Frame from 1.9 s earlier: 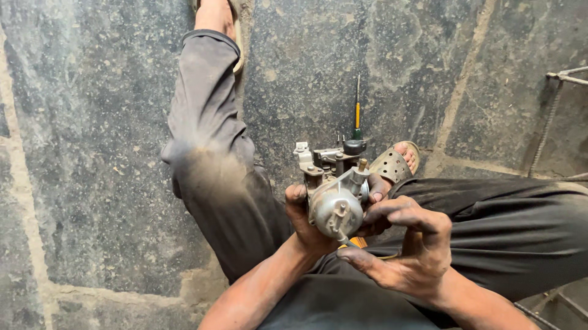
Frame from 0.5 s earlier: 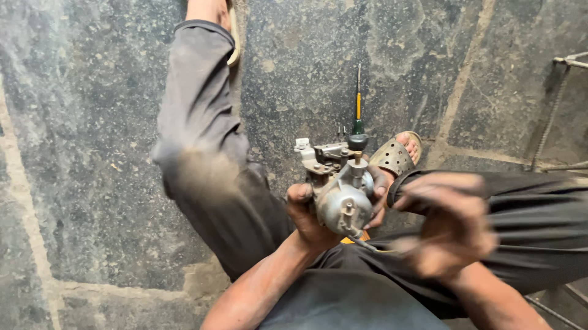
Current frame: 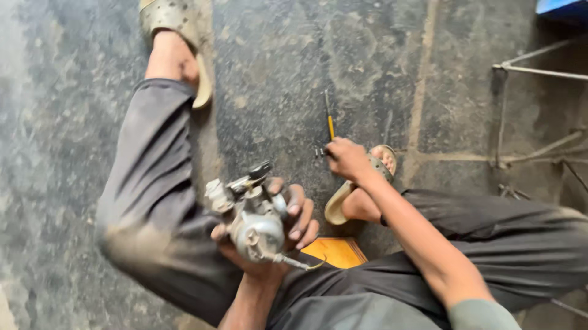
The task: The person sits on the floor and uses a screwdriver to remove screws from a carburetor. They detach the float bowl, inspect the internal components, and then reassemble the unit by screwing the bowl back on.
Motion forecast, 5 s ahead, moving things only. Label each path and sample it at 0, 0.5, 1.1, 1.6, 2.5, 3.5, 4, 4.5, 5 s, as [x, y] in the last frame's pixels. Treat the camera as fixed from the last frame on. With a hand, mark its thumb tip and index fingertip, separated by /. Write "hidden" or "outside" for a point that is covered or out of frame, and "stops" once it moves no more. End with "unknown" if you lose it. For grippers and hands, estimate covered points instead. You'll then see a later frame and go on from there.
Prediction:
silver metal carburetor: [251, 218] [254, 198] [287, 201] [287, 198] [284, 134] [290, 135] [296, 140] [252, 115] [266, 104]
small metal screw: [322, 151] [314, 138] [313, 200] [313, 204] hidden hidden hidden hidden hidden
left hand: [214, 228]/[273, 192] [215, 208]/[275, 174] [249, 200]/[311, 177] [253, 198]/[312, 188] [234, 113]/[336, 132] [246, 124]/[334, 130] [252, 126]/[339, 132] [192, 105]/[295, 107] [216, 103]/[292, 81]
right hand: [327, 156]/[326, 150] [315, 139]/[313, 135] [328, 206]/[321, 196] [326, 208]/[323, 195] [349, 126]/[320, 120] [350, 133]/[326, 122] [348, 133]/[345, 114] [290, 128]/[288, 114] [310, 114]/[311, 88]

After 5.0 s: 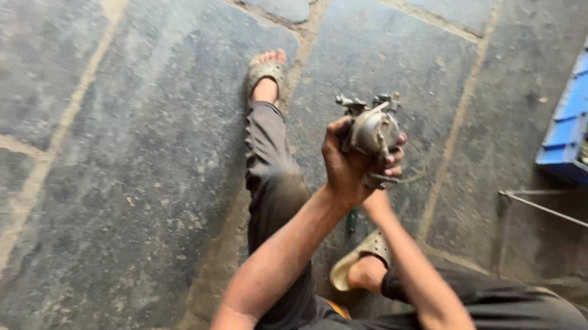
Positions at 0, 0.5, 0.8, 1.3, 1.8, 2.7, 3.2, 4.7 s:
silver metal carburetor: [372, 126] [398, 129] [399, 136] [392, 133] [396, 130] [395, 130] [386, 122] [345, 94]
green and yellow screwdriver: [353, 214] [353, 214] [353, 214] [353, 214] [353, 214] [353, 214] [353, 214] [527, 107]
left hand: [345, 117]/[392, 119] [374, 116]/[413, 128] [382, 120]/[415, 134] [381, 119]/[407, 138] [377, 117]/[414, 130] [391, 118]/[414, 139] [374, 113]/[403, 124] [318, 86]/[351, 94]
right hand: [351, 181]/[358, 163] [462, 150]/[465, 104] [435, 161]/[386, 126] [431, 154]/[371, 119] [426, 159]/[369, 122] [429, 156]/[402, 103] [374, 160]/[362, 146] [511, 134]/[536, 113]

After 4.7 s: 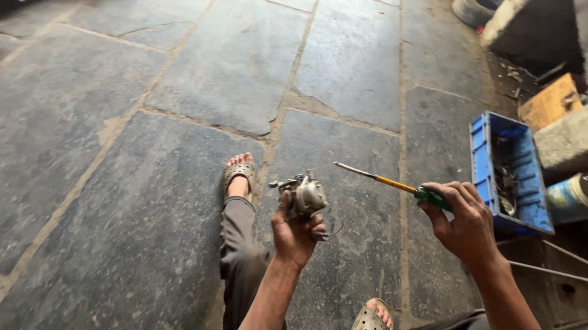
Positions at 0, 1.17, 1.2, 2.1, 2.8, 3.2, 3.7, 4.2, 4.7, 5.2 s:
silver metal carburetor: [303, 197] [310, 205] [310, 205] [306, 207] [308, 202] [307, 203] [307, 204] stops
green and yellow screwdriver: [395, 184] [392, 199] [390, 201] [377, 211] [374, 212] [372, 208] [369, 210] [373, 223] [374, 227] [373, 229]
left hand: [283, 195]/[308, 197] [296, 197]/[318, 204] [296, 197]/[318, 205] [290, 199]/[311, 208] [294, 194]/[313, 205] [294, 195]/[313, 207] [296, 197]/[313, 208] [302, 199]/[316, 212] stops
right hand: [425, 206]/[430, 190] [403, 222]/[405, 199] [402, 223]/[404, 201] [398, 229]/[397, 212] [409, 220]/[402, 212] [405, 216]/[399, 209] [404, 216]/[395, 211] [399, 236]/[406, 216] [401, 246]/[406, 222] [396, 248]/[399, 229]

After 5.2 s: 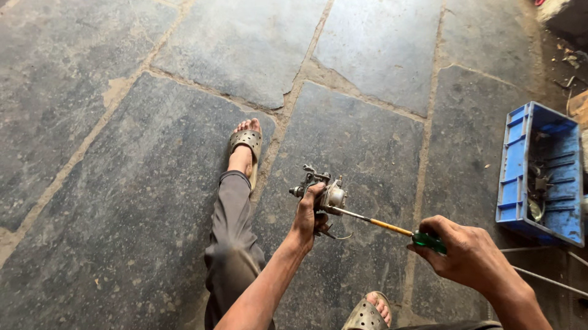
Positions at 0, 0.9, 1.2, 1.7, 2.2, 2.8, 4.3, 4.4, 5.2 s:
silver metal carburetor: [322, 194] [322, 193] [323, 194] [326, 197] [324, 195] [330, 203] [332, 256] [333, 256] [338, 254]
green and yellow screwdriver: [390, 226] [390, 225] [391, 225] [393, 230] [392, 228] [395, 229] [387, 270] [394, 274] [392, 271]
left hand: [318, 184]/[329, 201] [318, 186]/[331, 202] [318, 185]/[330, 202] [320, 187]/[332, 206] [319, 186]/[330, 204] [322, 192]/[336, 207] [326, 247]/[341, 261] [326, 248]/[342, 264] [331, 246]/[348, 260]
right hand: [413, 249]/[418, 229] [414, 244]/[418, 224] [417, 245]/[421, 231] [415, 252]/[421, 225] [418, 249]/[428, 228] [421, 246]/[430, 225] [415, 284]/[420, 264] [429, 291]/[436, 268] [424, 290]/[424, 263]

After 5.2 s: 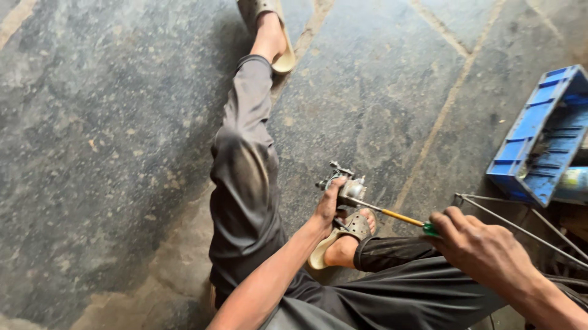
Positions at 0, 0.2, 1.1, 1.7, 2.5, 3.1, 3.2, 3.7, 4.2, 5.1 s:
silver metal carburetor: [345, 186] [339, 183] [340, 195] [343, 196] [346, 195] [346, 197] [346, 196] [348, 196] [348, 201] [346, 194]
green and yellow screwdriver: [402, 217] [395, 214] [391, 223] [391, 223] [395, 221] [397, 220] [398, 220] [399, 220] [403, 238] [407, 236]
left hand: [341, 177]/[352, 194] [336, 177]/[351, 191] [339, 185]/[360, 205] [341, 186]/[361, 217] [346, 183]/[361, 214] [346, 187]/[360, 213] [346, 186]/[359, 210] [347, 186]/[358, 211] [352, 196]/[363, 206] [346, 190]/[349, 204]
right hand: [431, 242]/[439, 218] [427, 235]/[440, 224] [417, 242]/[424, 227] [427, 240]/[424, 218] [423, 243]/[432, 223] [432, 238]/[432, 217] [422, 241]/[433, 224] [426, 241]/[437, 222] [429, 252]/[430, 236] [449, 263]/[423, 237]

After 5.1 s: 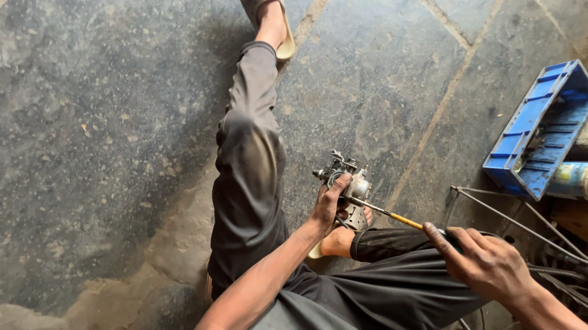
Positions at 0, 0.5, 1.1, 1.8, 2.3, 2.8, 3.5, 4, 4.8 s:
silver metal carburetor: [345, 179] [341, 179] [329, 177] [333, 180] [334, 180] [336, 183] [327, 175] [308, 160] [306, 159]
green and yellow screwdriver: [407, 221] [402, 226] [426, 238] [419, 235] [418, 230] [418, 233] [414, 225] [381, 201] [369, 197]
left hand: [346, 175]/[348, 188] [345, 179]/[350, 191] [308, 176]/[341, 170] [314, 178]/[343, 177] [317, 180]/[340, 187] [328, 191]/[338, 186] [315, 179]/[330, 181] [300, 162]/[315, 163] [298, 159]/[310, 159]
right hand: [448, 249]/[424, 223] [427, 252]/[419, 226] [481, 293]/[458, 258] [467, 291]/[449, 255] [466, 286]/[446, 249] [479, 275]/[445, 253] [433, 253]/[454, 233] [397, 224]/[412, 201] [392, 214]/[397, 199]

